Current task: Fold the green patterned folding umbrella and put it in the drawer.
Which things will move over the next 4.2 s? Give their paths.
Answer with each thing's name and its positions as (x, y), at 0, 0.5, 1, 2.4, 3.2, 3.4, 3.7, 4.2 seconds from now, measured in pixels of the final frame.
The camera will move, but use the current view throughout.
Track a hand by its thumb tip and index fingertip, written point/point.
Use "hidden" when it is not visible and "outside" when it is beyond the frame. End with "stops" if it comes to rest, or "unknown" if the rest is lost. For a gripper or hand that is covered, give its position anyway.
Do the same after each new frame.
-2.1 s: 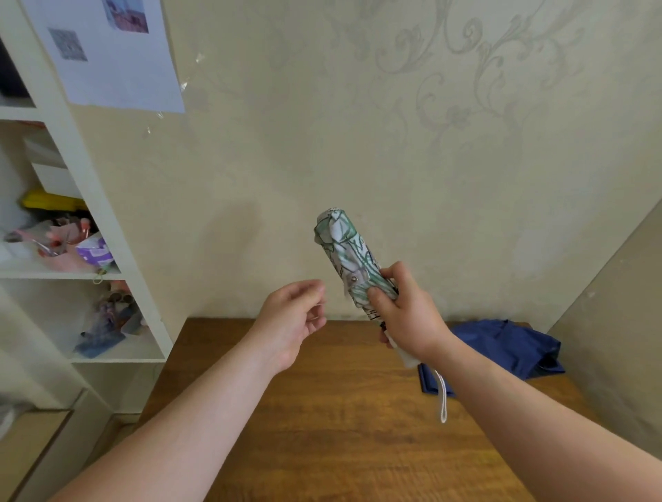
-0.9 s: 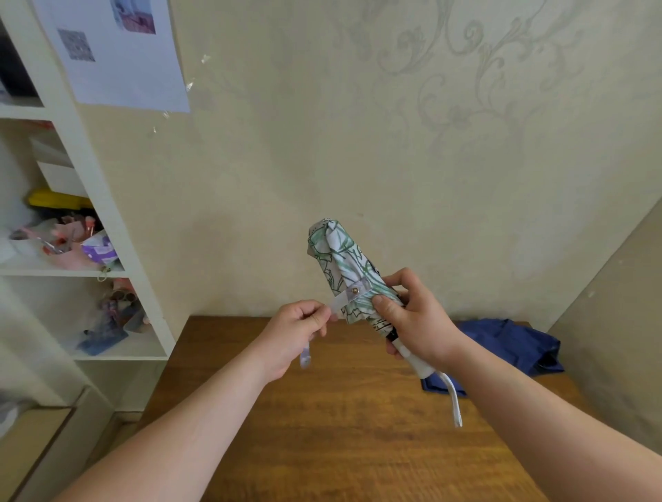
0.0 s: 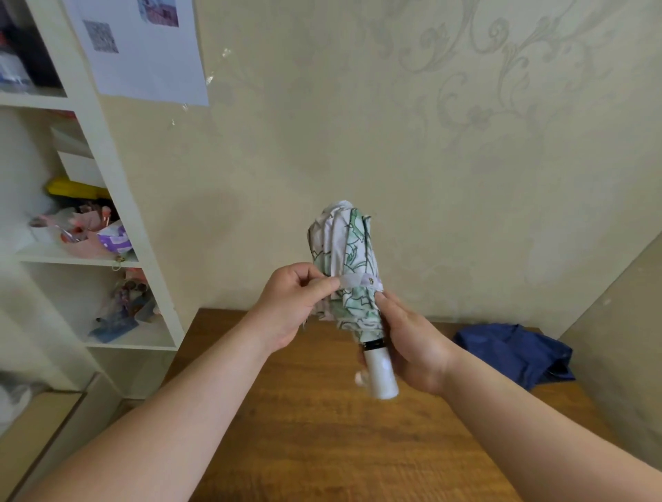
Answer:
green patterned folding umbrella: (354, 287) (365, 289) (352, 288) (374, 303) (357, 311) (352, 309) (351, 309) (361, 305)
left hand: (339, 280)/(326, 290) (355, 292)/(346, 302) (360, 284)/(350, 292) (359, 296)/(366, 288) (357, 294)/(364, 290) (341, 284)/(351, 281) (349, 284)/(351, 290) (347, 271)/(334, 260)
right hand: (370, 296)/(350, 295) (368, 294)/(357, 318) (368, 296)/(361, 291) (380, 305)/(373, 300) (373, 315)/(337, 312) (367, 315)/(333, 320) (373, 319)/(344, 321) (388, 314)/(370, 332)

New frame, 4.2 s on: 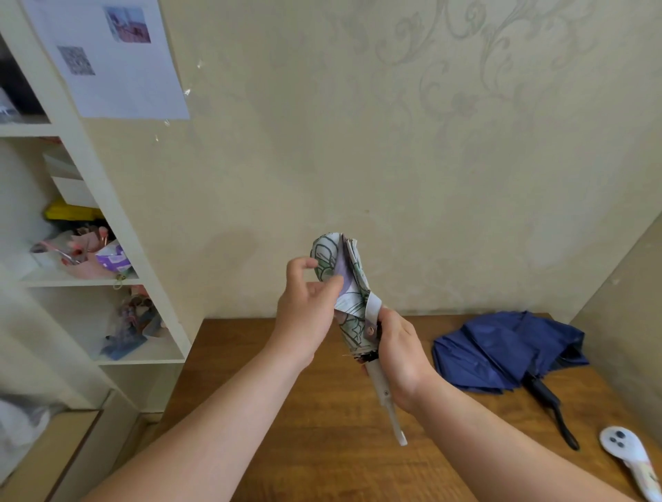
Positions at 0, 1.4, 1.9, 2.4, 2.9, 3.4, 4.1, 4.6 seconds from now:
green patterned folding umbrella: (354, 307) (354, 303) (355, 309) (354, 314) (364, 314) (356, 315) (364, 309) (368, 306)
left hand: (337, 274)/(323, 264) (347, 289)/(352, 295) (334, 253)/(327, 259) (314, 261)/(314, 247) (348, 313)/(332, 283) (363, 306)/(361, 293) (378, 298)/(371, 312) (381, 310)/(366, 333)
right hand: (381, 314)/(366, 334) (383, 301)/(353, 308) (382, 305)/(360, 320) (384, 306)/(358, 320) (393, 311)/(363, 319) (373, 305)/(348, 333) (388, 303)/(377, 287) (392, 301)/(382, 282)

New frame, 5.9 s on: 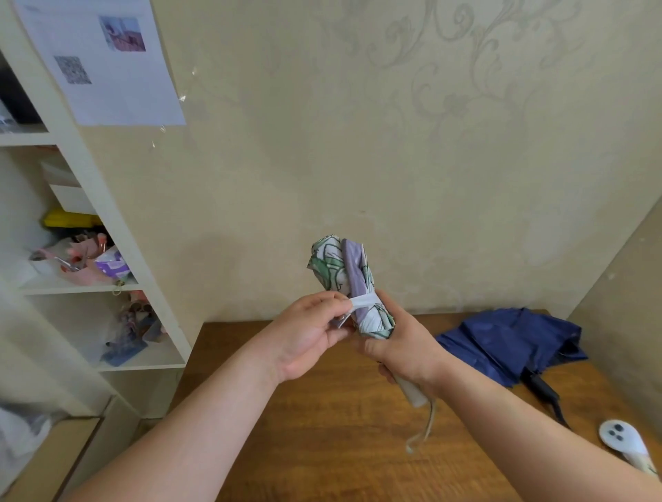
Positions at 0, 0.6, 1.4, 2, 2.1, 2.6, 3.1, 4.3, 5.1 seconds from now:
green patterned folding umbrella: (363, 308) (367, 316) (359, 314) (360, 315) (359, 313) (357, 315) (354, 332) outside outside
left hand: (351, 306)/(356, 309) (363, 310)/(354, 317) (355, 312)/(346, 334) (352, 307)/(352, 334) (351, 302)/(352, 331) (348, 307)/(339, 337) (319, 275)/(331, 278) (587, 435)/(553, 423) outside
right hand: (349, 340)/(356, 297) (371, 341)/(358, 353) (360, 336)/(375, 318) (360, 325)/(368, 330) (359, 322)/(366, 330) (353, 326)/(360, 326) (356, 356)/(359, 354) outside outside

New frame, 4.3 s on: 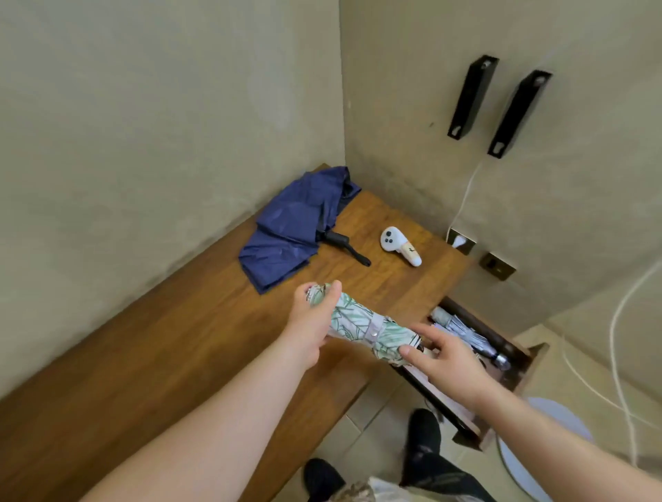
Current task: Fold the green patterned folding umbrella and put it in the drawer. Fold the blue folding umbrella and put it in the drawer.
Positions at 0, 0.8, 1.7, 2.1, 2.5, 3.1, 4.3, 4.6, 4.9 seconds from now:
green patterned folding umbrella: (372, 328) (476, 384) (441, 366) (443, 361) (439, 364) stops
blue folding umbrella: (299, 225) (299, 225) (299, 225) (299, 225) (299, 225) (302, 218) (152, 322) (128, 390) (109, 380)
left hand: (341, 281)/(325, 283) (447, 359)/(442, 330) (451, 388)/(446, 367) (441, 383)/(448, 373) (321, 364)/(329, 357) (247, 368)/(251, 361) (107, 380)/(107, 366) (68, 423)/(76, 410) outside/(36, 414)
right hand: (400, 344)/(402, 327) (497, 390)/(501, 385) (466, 380)/(464, 365) (475, 376)/(471, 366) (417, 319)/(406, 314) (321, 254)/(314, 222) (184, 332)/(200, 341) (176, 395)/(185, 375) (187, 374)/(150, 366)

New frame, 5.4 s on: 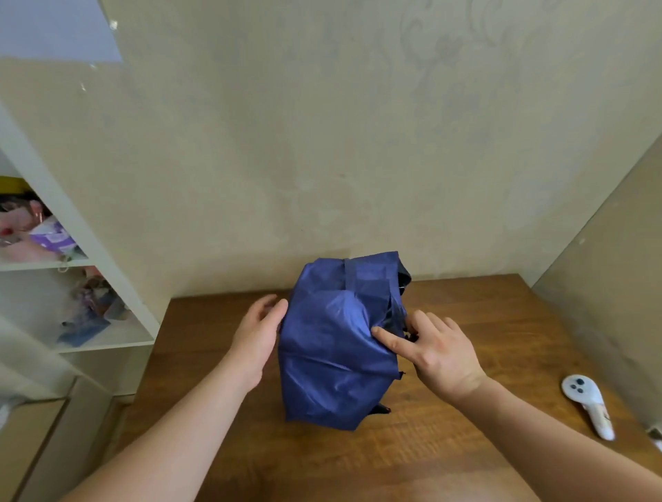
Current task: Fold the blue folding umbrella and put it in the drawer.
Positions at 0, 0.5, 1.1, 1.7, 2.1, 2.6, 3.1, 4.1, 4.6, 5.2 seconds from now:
blue folding umbrella: (343, 336) (367, 347) (371, 375) (377, 347) (383, 343) (389, 329) (382, 331) (388, 332) (380, 338) (391, 327)
left hand: (283, 298)/(284, 297) (368, 294)/(369, 291) (380, 297)/(386, 295) (352, 261)/(337, 248) (389, 426)/(364, 403) (359, 306)/(326, 298) (373, 396)/(357, 389) (366, 301)/(356, 293) (356, 315)/(356, 310) (361, 371)/(369, 336)
right hand: (418, 341)/(379, 321) (423, 338)/(393, 319) (419, 354)/(406, 338) (437, 338)/(446, 321) (437, 428)/(418, 399) (434, 319)/(440, 304) (413, 376)/(406, 368) (417, 320)/(406, 304) (420, 318)/(418, 305) (416, 346)/(413, 338)

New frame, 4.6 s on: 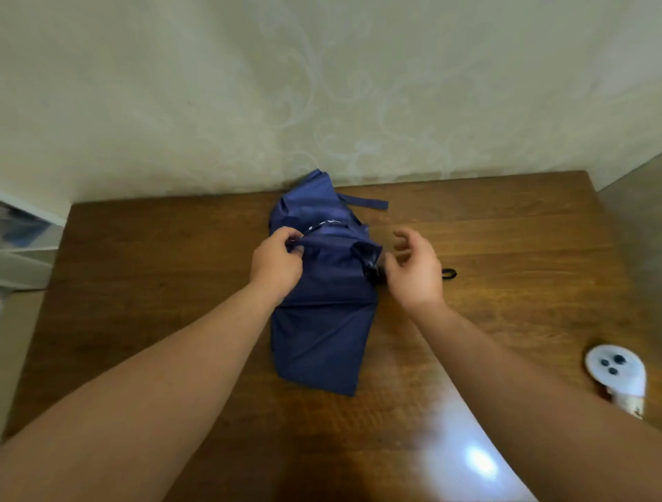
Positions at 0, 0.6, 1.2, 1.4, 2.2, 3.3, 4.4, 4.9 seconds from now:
blue folding umbrella: (326, 279) (321, 285) (318, 299) (322, 296) (332, 296) (328, 308) (320, 322) (321, 319)
left hand: (296, 244)/(299, 235) (277, 338)/(284, 296) (364, 354)/(387, 331) (361, 355)/(371, 350) (347, 350)/(338, 352) (309, 304)/(315, 279) (262, 315)/(289, 278) (286, 278)/(325, 256)
right hand: (389, 254)/(392, 234) (363, 308)/(356, 302) (364, 389)/(360, 385) (370, 384)/(378, 368) (383, 399)/(383, 376) (368, 392)/(364, 404) (365, 420)/(353, 416) (355, 338)/(347, 343)

